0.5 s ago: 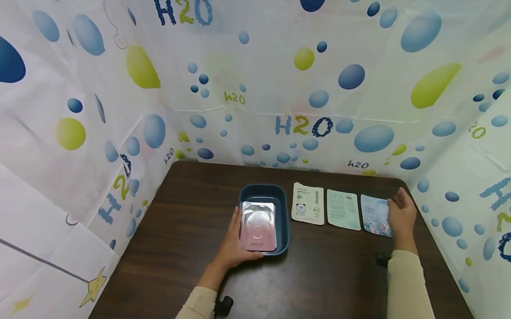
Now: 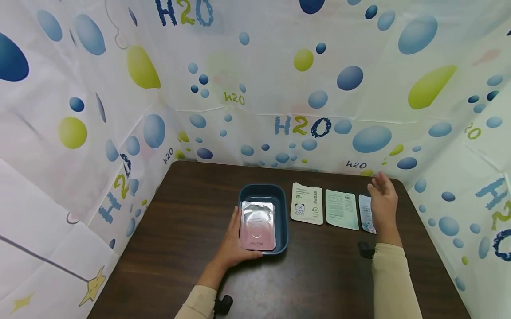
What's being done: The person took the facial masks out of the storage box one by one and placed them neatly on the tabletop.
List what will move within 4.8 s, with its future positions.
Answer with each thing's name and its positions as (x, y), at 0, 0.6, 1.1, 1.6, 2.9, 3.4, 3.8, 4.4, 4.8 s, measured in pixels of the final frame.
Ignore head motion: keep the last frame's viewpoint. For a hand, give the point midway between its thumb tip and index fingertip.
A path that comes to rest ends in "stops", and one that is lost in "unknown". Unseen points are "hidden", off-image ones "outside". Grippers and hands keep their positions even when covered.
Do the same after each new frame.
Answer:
right hand: (371, 178) (338, 169) (313, 175) (284, 186) (255, 212) (257, 209) (255, 209) (257, 207) (260, 202)

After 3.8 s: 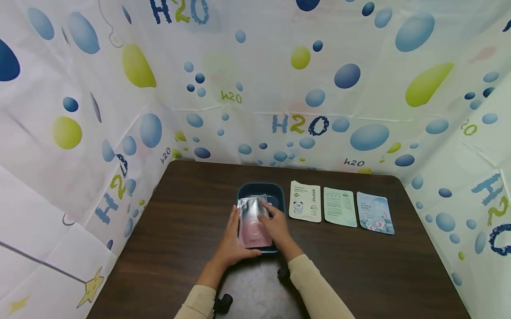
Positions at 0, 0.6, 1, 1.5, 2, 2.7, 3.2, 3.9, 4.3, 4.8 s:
pink and silver mask packet: (255, 222) (255, 219) (257, 215) (262, 209) (270, 204) (281, 201) (290, 199) (306, 200) (311, 206) (311, 221)
right hand: (254, 208) (255, 205) (258, 201) (265, 195) (274, 190) (286, 187) (295, 187) (311, 188) (316, 193) (315, 209)

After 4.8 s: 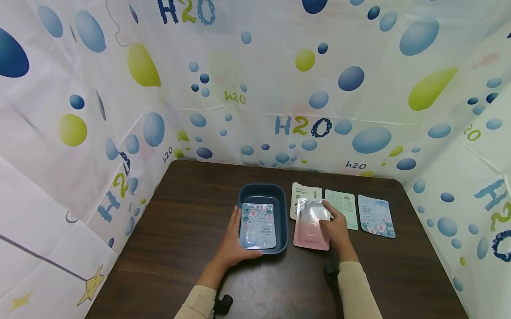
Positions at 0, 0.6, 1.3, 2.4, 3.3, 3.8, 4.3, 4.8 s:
pink and silver mask packet: (313, 223) (307, 231) (304, 240) stops
right hand: (316, 211) (313, 218) (305, 233) (307, 235) (320, 214) (318, 202) (303, 195) (286, 193)

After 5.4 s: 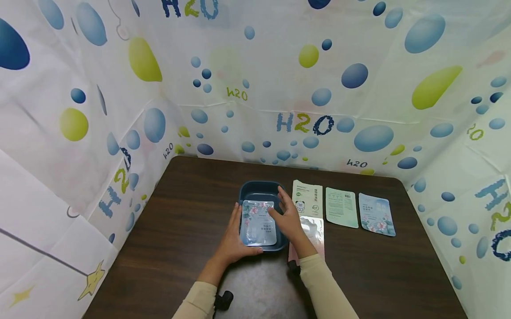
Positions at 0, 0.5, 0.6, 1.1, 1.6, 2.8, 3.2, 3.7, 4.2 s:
large blue floral mask packet: (259, 222) (259, 223) (259, 223) (259, 223) (258, 223) (258, 224) (258, 223) (260, 221) (267, 213)
right hand: (267, 197) (262, 201) (261, 203) (259, 206) (260, 205) (255, 206) (256, 204) (258, 200) (266, 194)

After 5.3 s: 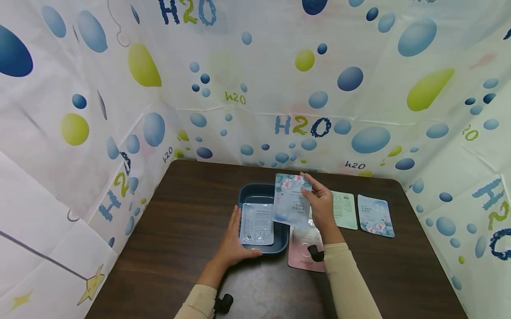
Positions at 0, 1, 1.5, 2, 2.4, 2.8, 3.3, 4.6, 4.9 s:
large blue floral mask packet: (292, 199) (326, 196) (339, 211) (339, 229) (341, 240) (341, 247) stops
right hand: (297, 181) (337, 174) (347, 188) (343, 208) (345, 223) (347, 234) (340, 239) (344, 224) (339, 216)

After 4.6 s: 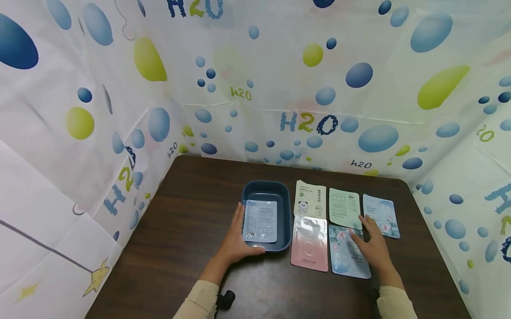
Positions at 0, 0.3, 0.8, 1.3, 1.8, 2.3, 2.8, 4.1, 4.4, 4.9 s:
right hand: (349, 224) (344, 216) (336, 203) (324, 191) (310, 183) (287, 180) (270, 187) (257, 200) stops

